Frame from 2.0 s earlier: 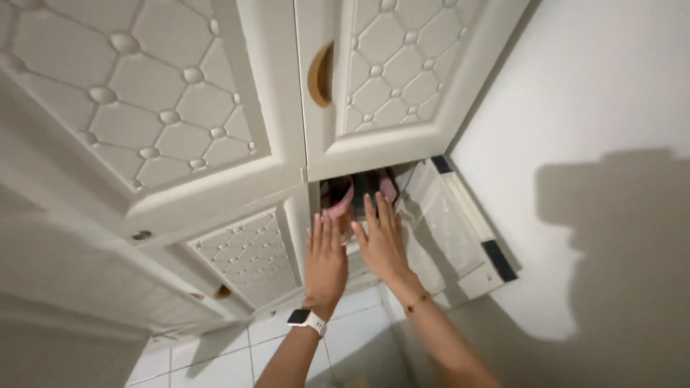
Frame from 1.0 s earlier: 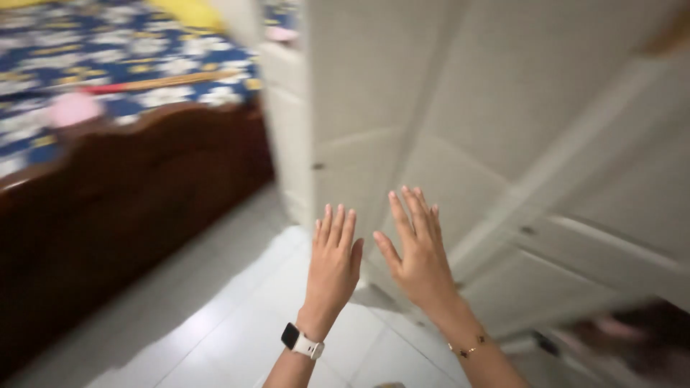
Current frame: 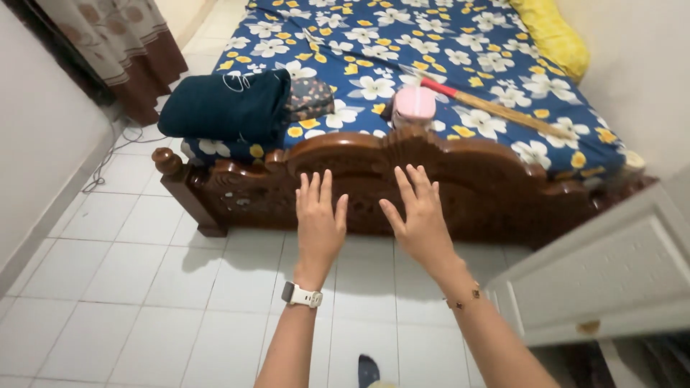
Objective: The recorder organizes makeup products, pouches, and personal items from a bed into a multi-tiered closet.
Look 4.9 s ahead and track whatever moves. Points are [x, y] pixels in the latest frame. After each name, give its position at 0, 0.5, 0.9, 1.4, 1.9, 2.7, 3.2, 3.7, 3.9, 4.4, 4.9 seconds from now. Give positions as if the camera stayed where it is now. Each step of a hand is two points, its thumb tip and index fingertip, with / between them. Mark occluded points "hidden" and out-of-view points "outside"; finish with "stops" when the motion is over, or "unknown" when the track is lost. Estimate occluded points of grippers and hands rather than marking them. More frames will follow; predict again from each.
gray polka-dot pouch: [308, 98] [308, 98] [308, 98] [308, 98] [308, 91] [319, 92] [341, 103] [340, 107] [339, 99] [347, 89] [395, 136]
left hand: [346, 195]/[327, 171] [296, 125]/[277, 110] [270, 85]/[259, 75] [299, 87]/[298, 86] [311, 102]/[309, 98] [334, 82]/[334, 83] [330, 86]/[326, 81] [329, 97]/[326, 110] [328, 87]/[329, 94] [328, 80]/[337, 90] [380, 114]/[392, 130]
right hand: [383, 204]/[399, 170] [337, 115]/[345, 92] [303, 75]/[311, 60] [323, 86]/[328, 85] [323, 92]/[330, 87] [344, 83]/[351, 96] [355, 102]/[361, 107] [359, 98]/[357, 103] [361, 92]/[362, 96] [372, 77]/[376, 83] [427, 142]/[431, 148]

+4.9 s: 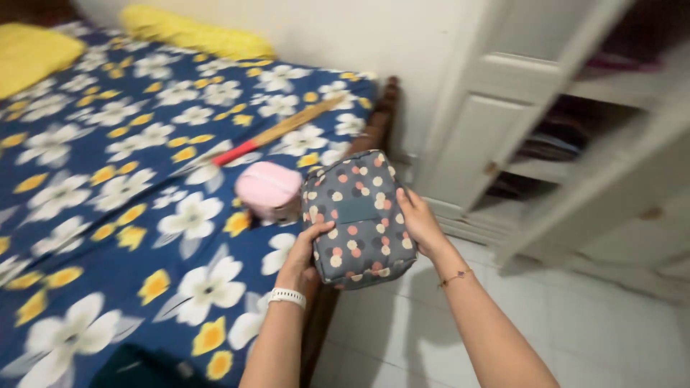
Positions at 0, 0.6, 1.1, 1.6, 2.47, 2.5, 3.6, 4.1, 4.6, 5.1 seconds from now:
gray polka-dot pouch: [359, 219] [684, 292] outside outside outside outside outside outside outside outside
left hand: [331, 223]/[338, 220] [672, 274]/[661, 274] outside outside outside outside outside outside outside outside
right hand: [400, 191]/[389, 191] outside outside outside outside outside outside outside outside outside

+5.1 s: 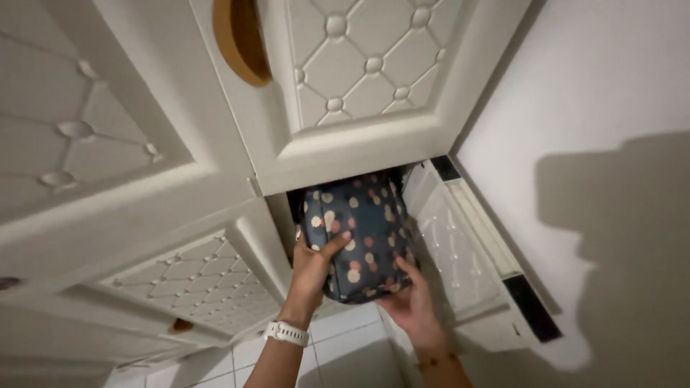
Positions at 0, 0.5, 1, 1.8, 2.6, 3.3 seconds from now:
gray polka-dot pouch: [357, 236] [350, 201] [342, 165] [325, 155] [335, 144] [323, 142]
left hand: [346, 236]/[332, 218] [345, 206]/[326, 189] [347, 175]/[310, 153] [302, 166]/[283, 153] [328, 161]/[308, 139] [329, 175]/[325, 148]
right hand: [399, 260]/[387, 245] [395, 224]/[381, 213] [380, 183]/[364, 177] [347, 192]/[368, 160] [346, 177]/[346, 145] [336, 168]/[335, 138]

